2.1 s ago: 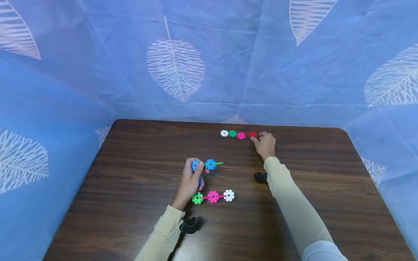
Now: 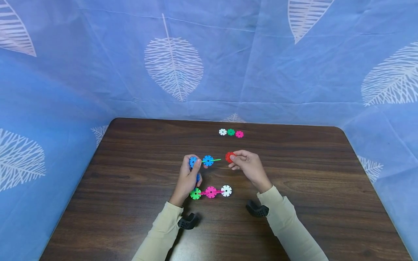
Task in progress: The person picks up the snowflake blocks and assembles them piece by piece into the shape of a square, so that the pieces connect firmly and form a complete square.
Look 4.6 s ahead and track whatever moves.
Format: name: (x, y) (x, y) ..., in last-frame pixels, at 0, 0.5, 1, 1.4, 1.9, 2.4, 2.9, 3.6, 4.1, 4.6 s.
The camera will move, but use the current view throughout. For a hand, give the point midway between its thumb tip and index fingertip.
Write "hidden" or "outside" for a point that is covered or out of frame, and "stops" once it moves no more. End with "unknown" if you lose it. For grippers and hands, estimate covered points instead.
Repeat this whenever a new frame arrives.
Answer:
multicolored snowflake block assembly: (199, 178) (198, 178) (199, 178) (201, 178) (202, 178) (201, 179) (205, 178) (215, 189) (215, 192) (212, 192)
red snowflake block: (230, 157) (226, 160) (225, 162) (225, 161) (227, 160) (223, 155) (216, 147) (203, 157) (202, 161) (198, 161)
left hand: (204, 160) (204, 160) (205, 162) (208, 161) (208, 161) (205, 161) (203, 161) (211, 164) (210, 165) (206, 163)
right hand: (235, 157) (230, 160) (230, 161) (231, 160) (233, 158) (236, 164) (234, 171) (237, 169) (235, 172) (241, 157)

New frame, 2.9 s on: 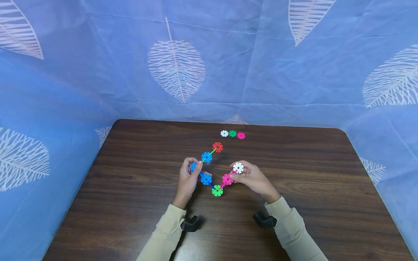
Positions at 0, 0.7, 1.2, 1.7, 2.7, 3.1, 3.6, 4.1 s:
multicolored snowflake block assembly: (206, 179) (217, 190) (217, 193) (214, 193) (210, 191) (212, 192) stops
red snowflake block: (217, 147) (205, 158) (204, 162) (200, 162) (197, 161) (198, 161) (200, 162) (201, 161)
pink snowflake block: (241, 136) (241, 136) (241, 136) (241, 136) (242, 136) (244, 139) (247, 145) (233, 156)
right hand: (235, 171) (239, 170) (237, 173) (242, 158) (248, 137) (250, 138) (251, 145) (239, 156)

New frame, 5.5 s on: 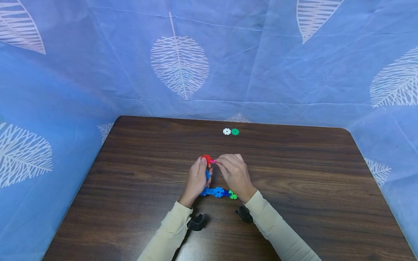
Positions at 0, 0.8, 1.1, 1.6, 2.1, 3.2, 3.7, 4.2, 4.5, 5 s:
green snowflake block: (235, 132) (235, 132) (235, 132) (235, 132) (235, 132) (239, 134) (242, 144) (243, 151) (232, 159) (221, 161)
right hand: (219, 163) (219, 164) (219, 166) (236, 147) (244, 135) (244, 134) (247, 142) (248, 150) (239, 157) (228, 160)

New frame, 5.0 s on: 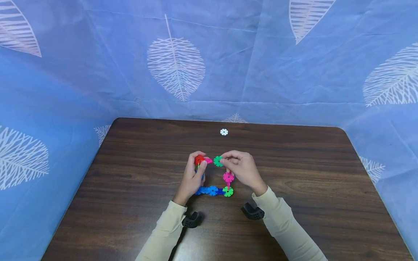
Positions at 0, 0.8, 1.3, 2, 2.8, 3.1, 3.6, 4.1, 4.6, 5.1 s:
pink snowflake block: (208, 161) (208, 161) (209, 160) (205, 160) (199, 161) stops
green snowflake block: (218, 161) (216, 162) (215, 162) (212, 161) (206, 160) stops
white snowflake block: (224, 132) (224, 132) (224, 132) (224, 132) (223, 132) (224, 132) (232, 136) (237, 139) (235, 144) (221, 157)
left hand: (210, 158) (212, 158) (213, 158) (209, 157) (203, 158) (203, 157) (202, 157) (203, 156) stops
right hand: (225, 160) (223, 161) (222, 160) (240, 139) (229, 131) (229, 132) (237, 134) (241, 137) (240, 144) (228, 159)

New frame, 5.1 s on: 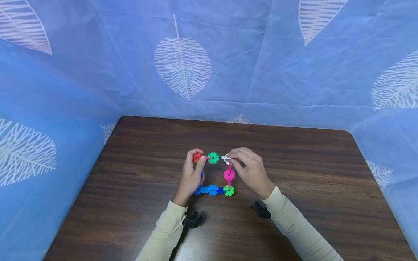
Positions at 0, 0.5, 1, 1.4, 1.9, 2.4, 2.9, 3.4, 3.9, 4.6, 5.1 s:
green snowflake block: (213, 158) (213, 158) (214, 159) (215, 159) (216, 157) (215, 157) (215, 158) (214, 159) (215, 160) (217, 161) (221, 162)
left hand: (209, 155) (209, 156) (210, 156) (211, 157) (212, 156) (211, 156) (211, 156) (210, 156) (210, 157) (213, 158) (216, 160)
right hand: (233, 159) (231, 161) (229, 161) (229, 162) (231, 159) (242, 157) (240, 161) stops

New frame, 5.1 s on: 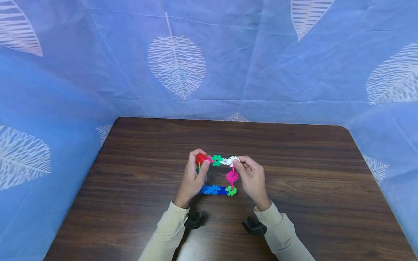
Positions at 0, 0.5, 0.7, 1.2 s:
red snowflake block: (201, 159) (207, 161) (209, 162) hidden
pink snowflake block: (208, 159) (214, 162) (216, 163) hidden

